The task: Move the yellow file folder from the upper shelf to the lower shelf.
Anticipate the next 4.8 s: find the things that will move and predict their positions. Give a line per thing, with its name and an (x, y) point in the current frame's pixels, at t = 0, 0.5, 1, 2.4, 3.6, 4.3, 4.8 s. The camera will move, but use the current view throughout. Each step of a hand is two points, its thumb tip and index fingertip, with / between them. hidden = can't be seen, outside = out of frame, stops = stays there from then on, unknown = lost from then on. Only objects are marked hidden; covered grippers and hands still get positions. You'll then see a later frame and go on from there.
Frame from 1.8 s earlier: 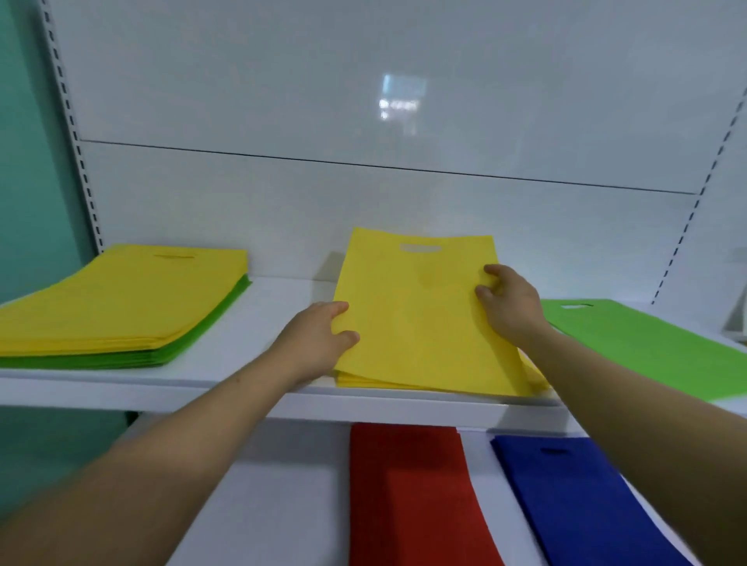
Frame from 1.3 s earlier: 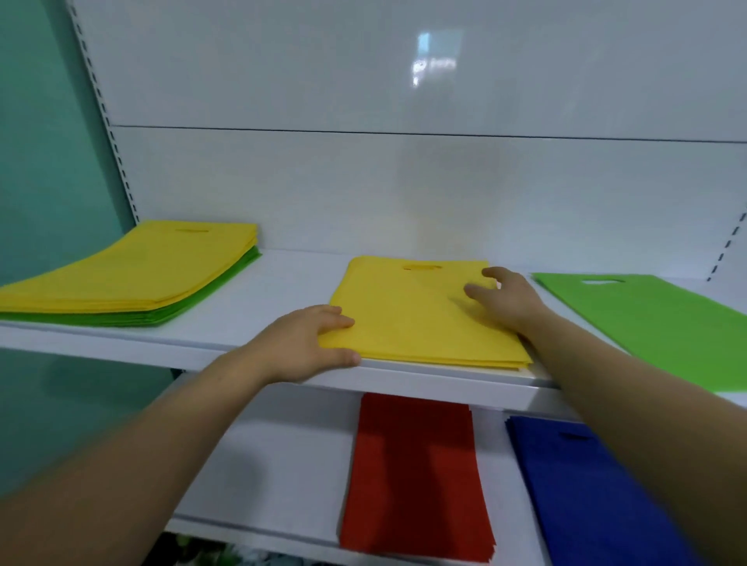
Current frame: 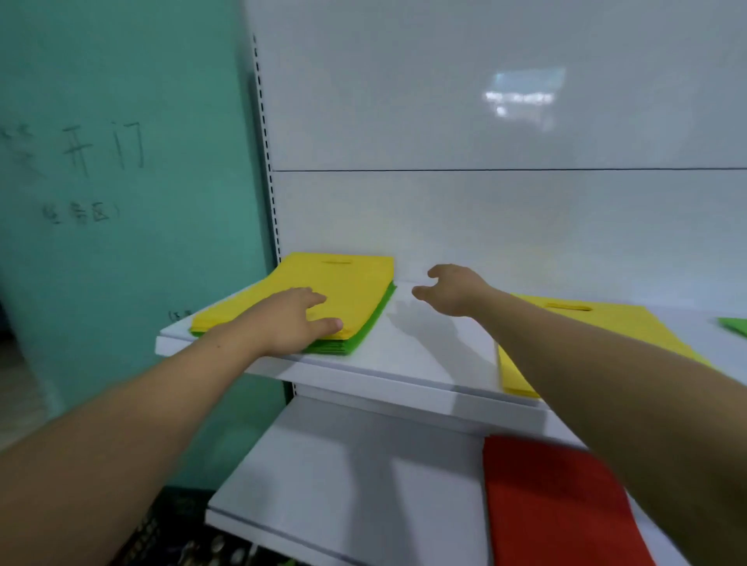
yellow bag with cut-out handle: (315, 289) (310, 292) (325, 295) (595, 328) (583, 342) stops
left hand: (341, 321)/(326, 292) (251, 299)/(245, 290) (273, 312)/(267, 293) (514, 341)/(501, 304) (549, 366)/(521, 337) (285, 306)/(273, 288) (255, 299)/(249, 291)
right hand: (413, 285)/(431, 268) (349, 285)/(376, 282) (380, 276)/(387, 261) (687, 296)/(694, 276) (641, 325)/(648, 313) (371, 284)/(394, 270) (345, 287)/(378, 281)

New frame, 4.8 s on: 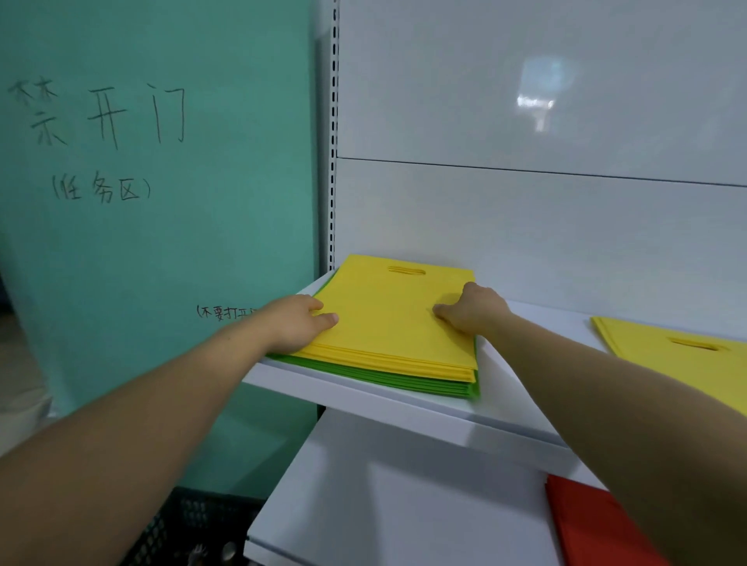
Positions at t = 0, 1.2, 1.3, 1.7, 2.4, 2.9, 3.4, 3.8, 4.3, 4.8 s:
yellow bag with cut-out handle: (391, 310) (623, 297) (665, 314) (745, 387) outside outside (741, 393) stops
yellow bag with cut-out handle: hidden (374, 306) (374, 306) (374, 306) (374, 306) (374, 306) (374, 306) (374, 306) (391, 310) (404, 310)
left hand: (338, 314)/(321, 301) (515, 309)/(508, 272) (560, 327)/(548, 282) (690, 400)/(646, 352) outside/(716, 418) outside/(726, 422) (660, 388)/(604, 344) (443, 338)/(414, 309) (333, 328)/(317, 304) (354, 340)/(339, 309)
right hand: (433, 303)/(466, 297) outside outside outside outside outside (737, 334)/(734, 310) (538, 312)/(547, 299) (442, 311)/(471, 308) (481, 297)/(471, 278)

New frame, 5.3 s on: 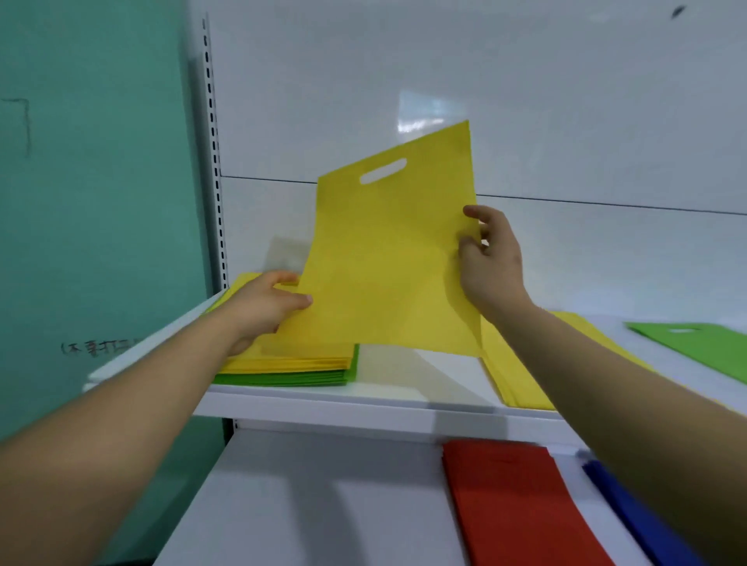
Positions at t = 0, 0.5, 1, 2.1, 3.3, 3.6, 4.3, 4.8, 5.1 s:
yellow bag with cut-out handle: (391, 257) (546, 327) (560, 357) (556, 360) (556, 360) (556, 360) (556, 360) hidden hidden
yellow bag with cut-out handle: (286, 350) (286, 350) (286, 350) (286, 350) (284, 319) (293, 305) (474, 289) (557, 350) (565, 359)
left hand: (312, 297)/(303, 278) (486, 335)/(476, 310) (578, 408)/(521, 360) (506, 362)/(474, 329) (234, 348)/(222, 327) (243, 352)/(232, 322) (393, 307)/(388, 275) (504, 361)/(483, 332) (568, 410)/(518, 360)
right hand: (471, 238)/(463, 205) (620, 300)/(616, 282) (606, 343)/(605, 332) (545, 312)/(547, 303) (354, 312)/(355, 296) (360, 282)/(352, 268) (550, 263)/(558, 241) (620, 328)/(613, 322) (602, 348)/(607, 340)

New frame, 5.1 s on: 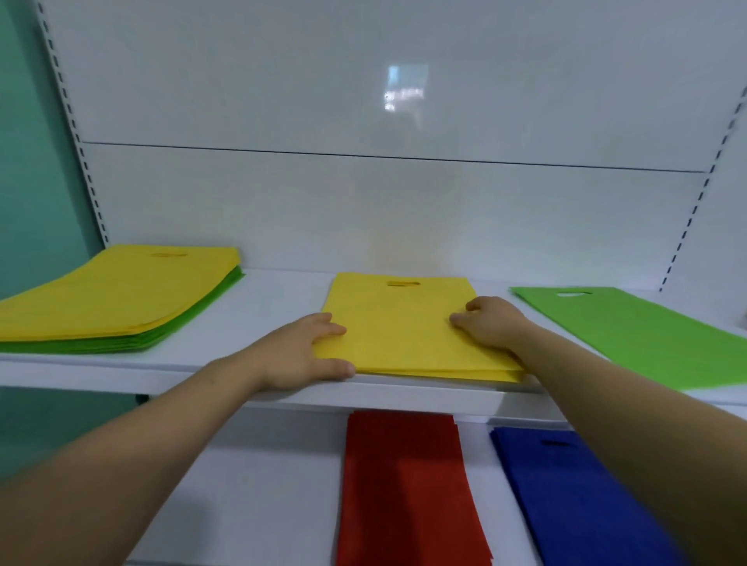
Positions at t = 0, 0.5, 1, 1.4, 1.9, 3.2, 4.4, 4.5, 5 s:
yellow bag with cut-out handle: (123, 289) (123, 289) (123, 289) (123, 289) (151, 291) (300, 245) (404, 320) (405, 321) (402, 315)
left hand: (361, 372)/(347, 325) (362, 369)/(350, 327) (293, 331)/(283, 299) (160, 322)/(152, 291) (17, 312)/(29, 297) (192, 272)/(195, 236) (348, 368)/(345, 327) (348, 369)/(345, 328) (326, 321)/(319, 290)
right hand: (450, 311)/(469, 304) (450, 309)/(463, 304) (370, 286)/(388, 273) (260, 284)/(285, 272) (157, 278)/(207, 268) (347, 218)/(365, 194) (450, 307)/(462, 299) (448, 310)/(460, 308) (415, 281)/(426, 272)

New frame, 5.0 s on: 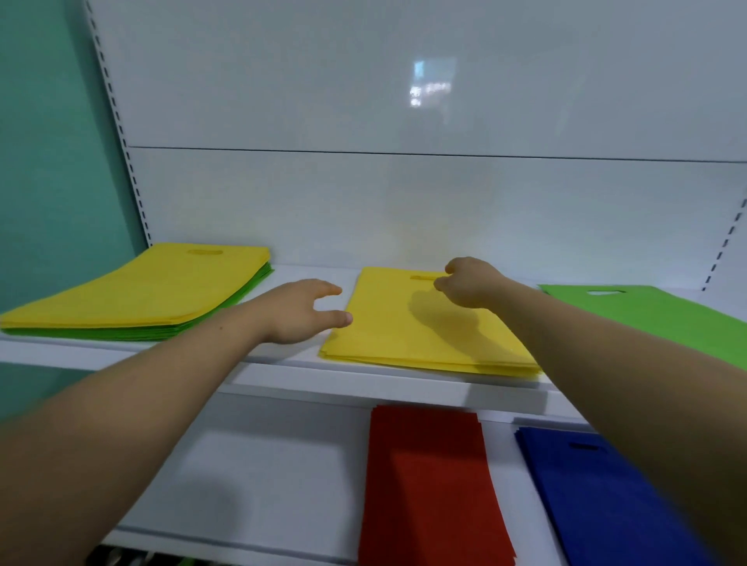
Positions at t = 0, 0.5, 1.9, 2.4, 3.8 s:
yellow bag with cut-out handle: (161, 282) (161, 282) (139, 249) (133, 214) (425, 312)
left hand: (351, 315)/(344, 285) (189, 297)/(186, 274) (79, 291)/(84, 275) (72, 255)/(81, 232) (367, 369)/(367, 325)
right hand: (438, 277)/(450, 268) (278, 268)/(303, 262) (204, 239)/(205, 222) (248, 199)/(253, 174) (471, 297)/(484, 289)

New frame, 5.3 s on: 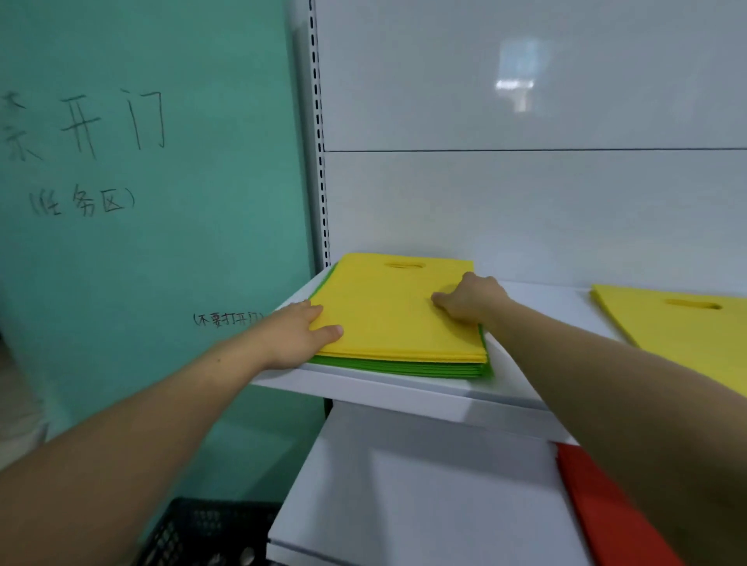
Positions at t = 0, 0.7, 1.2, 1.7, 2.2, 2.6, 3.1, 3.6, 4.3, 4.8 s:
yellow bag with cut-out handle: (394, 305) (412, 280) (566, 227) (744, 326) (746, 360) (734, 358) (722, 350) stops
yellow bag with cut-out handle: hidden hidden (333, 296) (333, 296) (333, 296) (333, 296) (333, 296) (333, 296) (401, 299) (405, 310)
left hand: (343, 325)/(322, 301) (354, 327)/(336, 289) (457, 274)/(456, 252) (662, 342)/(639, 300) outside/(698, 360) outside/(702, 374) (650, 350)/(600, 311) (405, 331)/(380, 302) (336, 330)/(321, 309) (339, 332)/(323, 310)
right hand: (432, 290)/(467, 284) (477, 250)/(468, 228) (712, 197)/(711, 155) outside outside outside (719, 307)/(719, 294) (479, 295)/(496, 284) (451, 299)/(466, 276) (451, 302)/(480, 284)

